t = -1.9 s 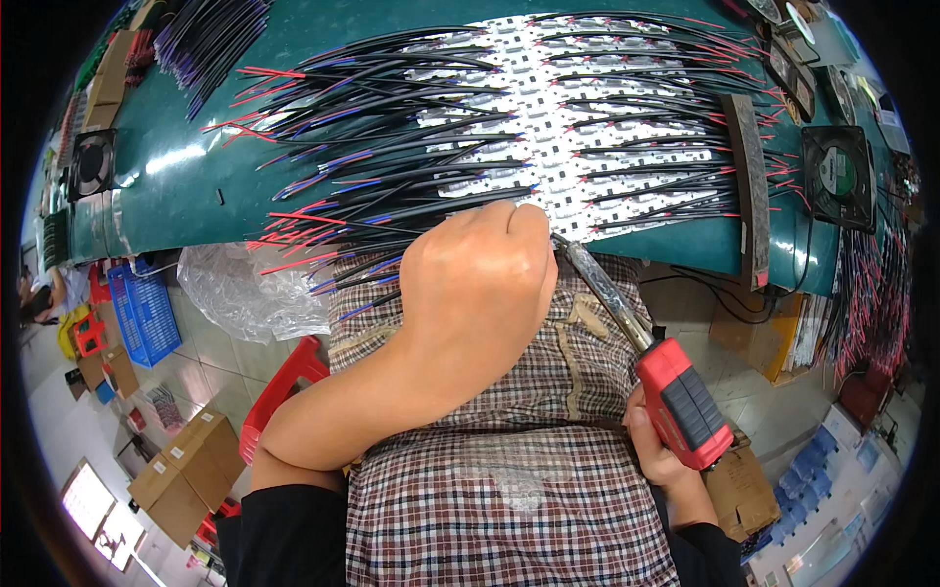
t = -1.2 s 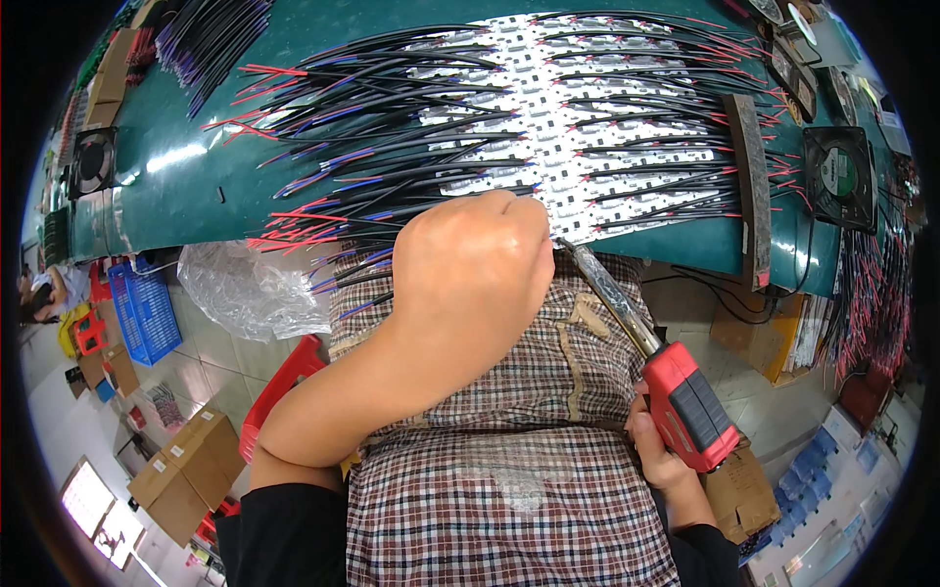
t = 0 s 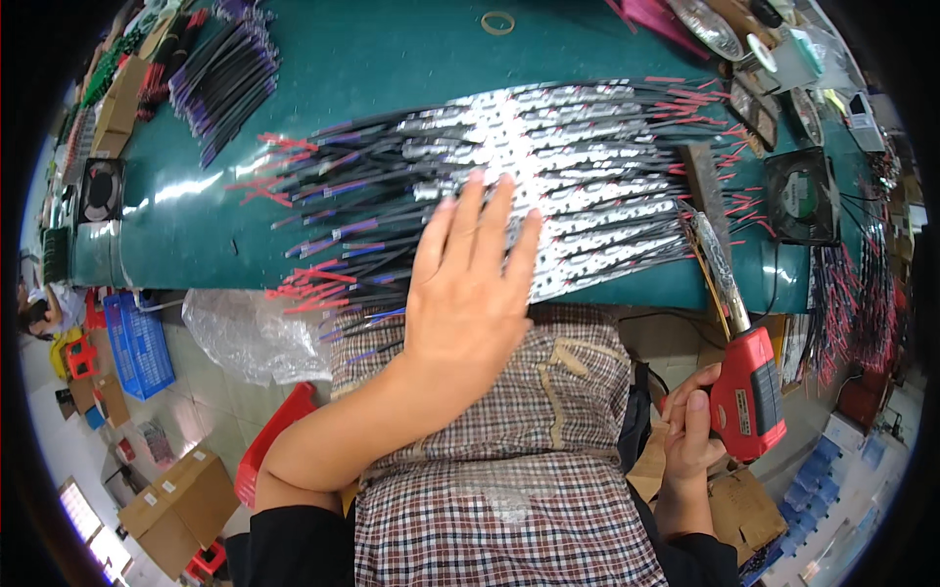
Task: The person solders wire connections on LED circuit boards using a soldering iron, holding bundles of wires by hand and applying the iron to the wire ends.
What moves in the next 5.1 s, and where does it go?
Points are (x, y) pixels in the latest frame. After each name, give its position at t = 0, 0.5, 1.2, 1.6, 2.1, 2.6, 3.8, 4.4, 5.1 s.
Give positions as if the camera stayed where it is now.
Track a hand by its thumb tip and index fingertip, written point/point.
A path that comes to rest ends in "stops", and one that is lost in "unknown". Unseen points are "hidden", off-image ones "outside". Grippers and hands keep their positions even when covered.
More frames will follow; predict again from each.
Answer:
red soldering gun: (749, 362) (732, 196) (729, 204) (747, 227) (751, 225) (718, 203) (730, 208) (821, 274) (720, 199)
white LED board panel with wires: (529, 188) (540, 187) (493, 206) (490, 205) (494, 200) (501, 203) (494, 206) (497, 206) (493, 212)
dark metal weight bar: (708, 213) (707, 190) (689, 199) (701, 204) (707, 199) (685, 194) (690, 197) (761, 209) (676, 195)
left hand: (514, 314)/(536, 224) (477, 291)/(518, 223) (492, 345)/(490, 225) (550, 303)/(549, 175) (531, 268)/(533, 221) (514, 248)/(509, 199) (494, 257)/(468, 186) (483, 267)/(535, 218) (499, 232)/(501, 162)
right hand: (688, 394)/(694, 372) (708, 244)/(749, 216) (690, 237)/(737, 217) (688, 238)/(744, 234) (689, 234)/(746, 234) (678, 230)/(732, 219) (685, 237)/(738, 224) (733, 239)/(791, 247) (682, 236)/(727, 214)

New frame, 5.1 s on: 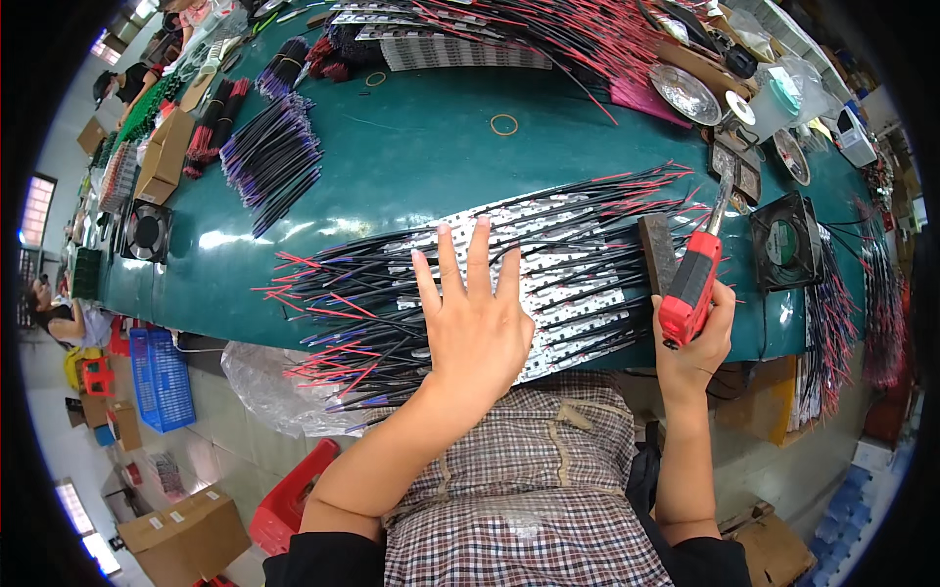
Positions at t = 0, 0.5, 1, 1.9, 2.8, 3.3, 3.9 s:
red soldering gun: (699, 264) (698, 265) (694, 266) (693, 267) (693, 269) (693, 277) (813, 304)
handful of black wires with blue tips: hidden hidden hidden hidden (294, 185) (272, 183) (247, 210)
left hand: (512, 309)/(512, 252) (528, 292)/(510, 247) (488, 263)/(447, 225) (470, 265)/(410, 215) (299, 194)/(298, 169) (295, 192)/(287, 171) (233, 184)/(245, 175)
right hand: (669, 302)/(704, 277) (660, 300)/(704, 278) (659, 302)/(702, 281) (661, 303)/(701, 277) (676, 307)/(702, 283) (664, 306)/(709, 286) (710, 353)/(756, 303)

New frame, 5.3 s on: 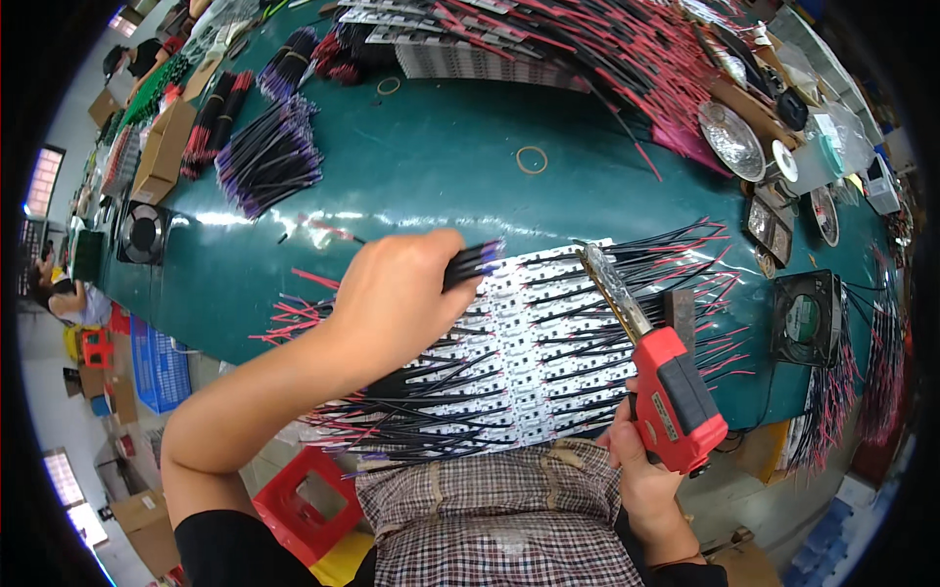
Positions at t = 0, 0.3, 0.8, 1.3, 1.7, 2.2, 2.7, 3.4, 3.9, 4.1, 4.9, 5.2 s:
red soldering gun: (665, 367) (650, 374) (619, 368) (613, 366) (609, 369) (627, 370) (622, 376) (630, 388) (649, 392) (654, 402) (620, 406) (615, 403)
handful of black wires with blue tips: (419, 279) (431, 274) (437, 273) (445, 275) (448, 279) (452, 277) (450, 267) (453, 278) (438, 265) (427, 241) (444, 294) (447, 292)
left hand: (471, 279)/(447, 268) (475, 277)/(450, 268) (476, 274)/(452, 269) (478, 279)/(457, 268) (480, 282)/(459, 270) (482, 282)/(462, 272) (477, 273)/(462, 262) (479, 289)/(466, 269) (478, 259)/(459, 243) (471, 236)/(457, 217) (484, 297)/(459, 287) (481, 296)/(463, 285)
right hand: (610, 427)/(629, 381) (594, 435)/(613, 388) (576, 427)/(585, 398) (572, 423)/(582, 386) (564, 425)/(571, 403) (573, 429)/(579, 403) (574, 428)/(583, 412) (573, 438)/(578, 429) (593, 442)/(604, 408) (595, 450)/(605, 414) (567, 456)/(573, 440) (567, 452)/(575, 433)

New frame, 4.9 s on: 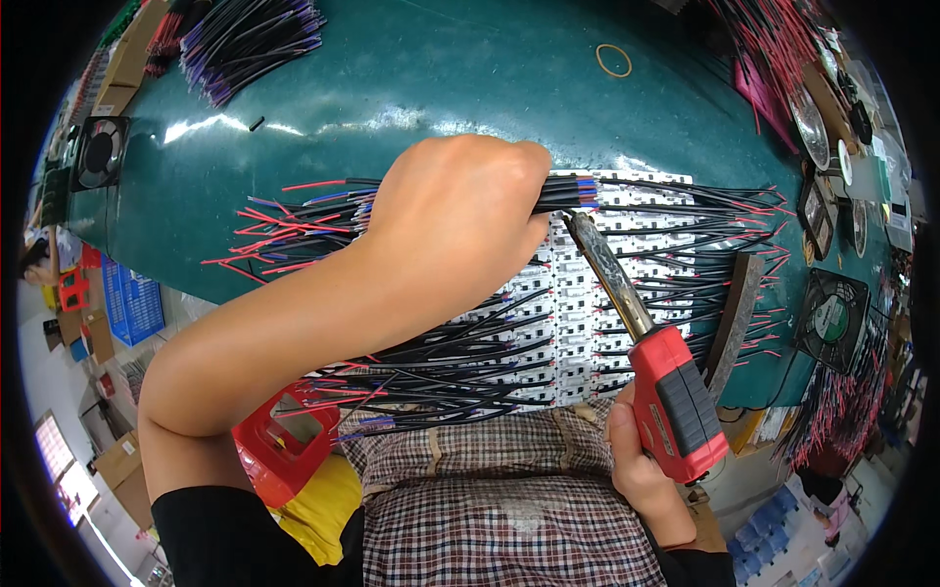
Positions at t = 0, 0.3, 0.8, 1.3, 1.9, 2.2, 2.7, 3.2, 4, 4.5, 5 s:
red soldering gun: (665, 367) (660, 362) (653, 364) (667, 371) (652, 374) (656, 374) (684, 384) (687, 398) (656, 389) stops
handful of black wires with blue tips: (482, 200) (484, 198) (486, 191) (487, 188) (491, 205) (490, 206) (483, 201) (473, 233) (479, 237) stops
left hand: (536, 210)/(505, 193) (531, 209)/(507, 190) (529, 203)/(510, 186) (531, 200)/(511, 183) (537, 217)/(518, 195) (534, 220)/(516, 196) (540, 213)/(520, 183) (534, 228)/(522, 201) unknown
right hand: (600, 416)/(609, 398) (599, 411)/(611, 390) (595, 411)/(605, 395) (600, 413)/(608, 400) (591, 416)/(602, 399) (595, 415)/(605, 398) (605, 426)/(614, 404) (610, 438)/(615, 415) (592, 430)/(604, 415) stops

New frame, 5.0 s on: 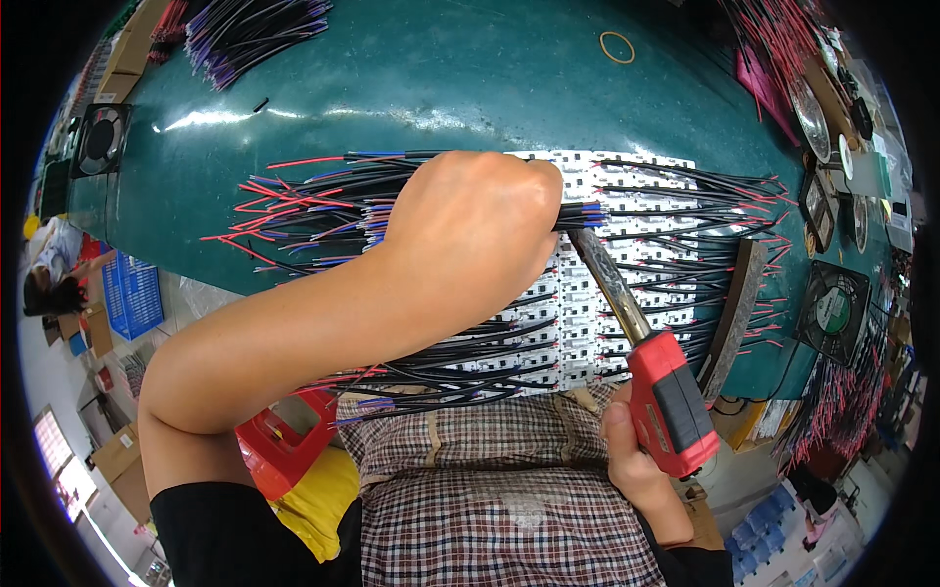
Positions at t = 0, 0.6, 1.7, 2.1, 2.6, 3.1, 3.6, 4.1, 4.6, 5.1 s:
red soldering gun: (661, 368) (663, 372) (640, 384) (638, 389) (660, 390) (649, 388) (652, 381) (662, 390) (655, 387) (682, 400)
handful of black wires with blue tips: (488, 219) (489, 211) (454, 217) (453, 229) (471, 230) (474, 244) (487, 242) (488, 236) stops
left hand: (533, 228)/(521, 205) (534, 221)/(523, 198) (517, 235)/(519, 200) (531, 235)/(527, 206) (538, 243)/(511, 223) (532, 257)/(516, 234) (536, 258)/(523, 237) (534, 249)/(523, 230) (541, 253)/(530, 229) (542, 245)/(528, 221)
right hand: (599, 413)/(606, 399) (599, 415)/(609, 403) (595, 411)/(612, 400) (585, 419)/(603, 405) (598, 434)/(608, 419) (590, 433)/(599, 416) (592, 425)/(600, 408) (597, 432)/(607, 416) (594, 431)/(604, 413) (612, 435)/(617, 421)

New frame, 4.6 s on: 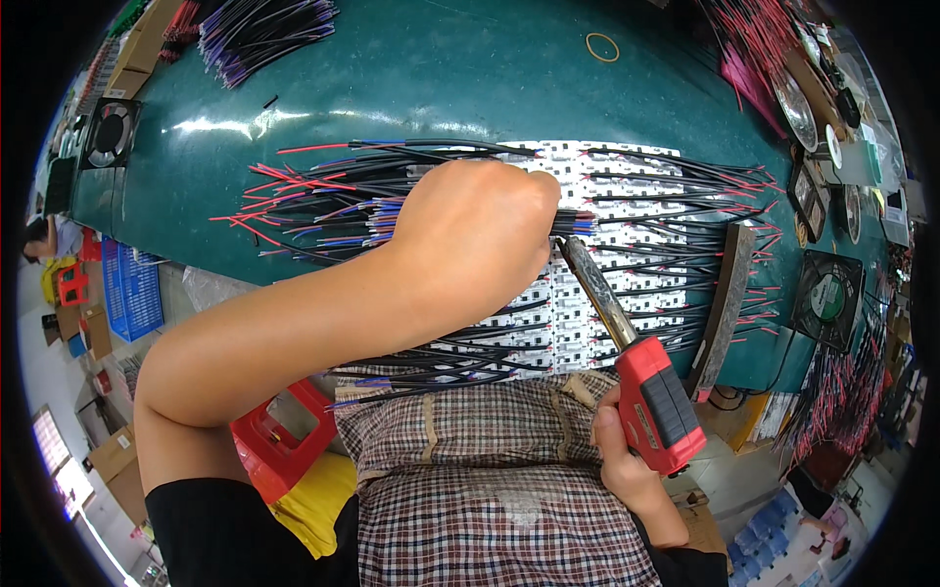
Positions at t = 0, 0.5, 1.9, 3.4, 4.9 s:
red soldering gun: (648, 373) (674, 384) (647, 381) (647, 385) (671, 412)
handful of black wires with blue tips: (483, 222) (479, 217) (474, 258) (487, 260) (481, 296)
left hand: (530, 238)/(519, 214) (530, 230)/(518, 207) (537, 243)/(514, 227) (538, 254)/(520, 241) (543, 269)/(528, 257)
right hand: (587, 418)/(597, 400) (606, 421)/(610, 407) (586, 427)/(595, 409) (588, 425)/(599, 407) (611, 443)/(619, 422)

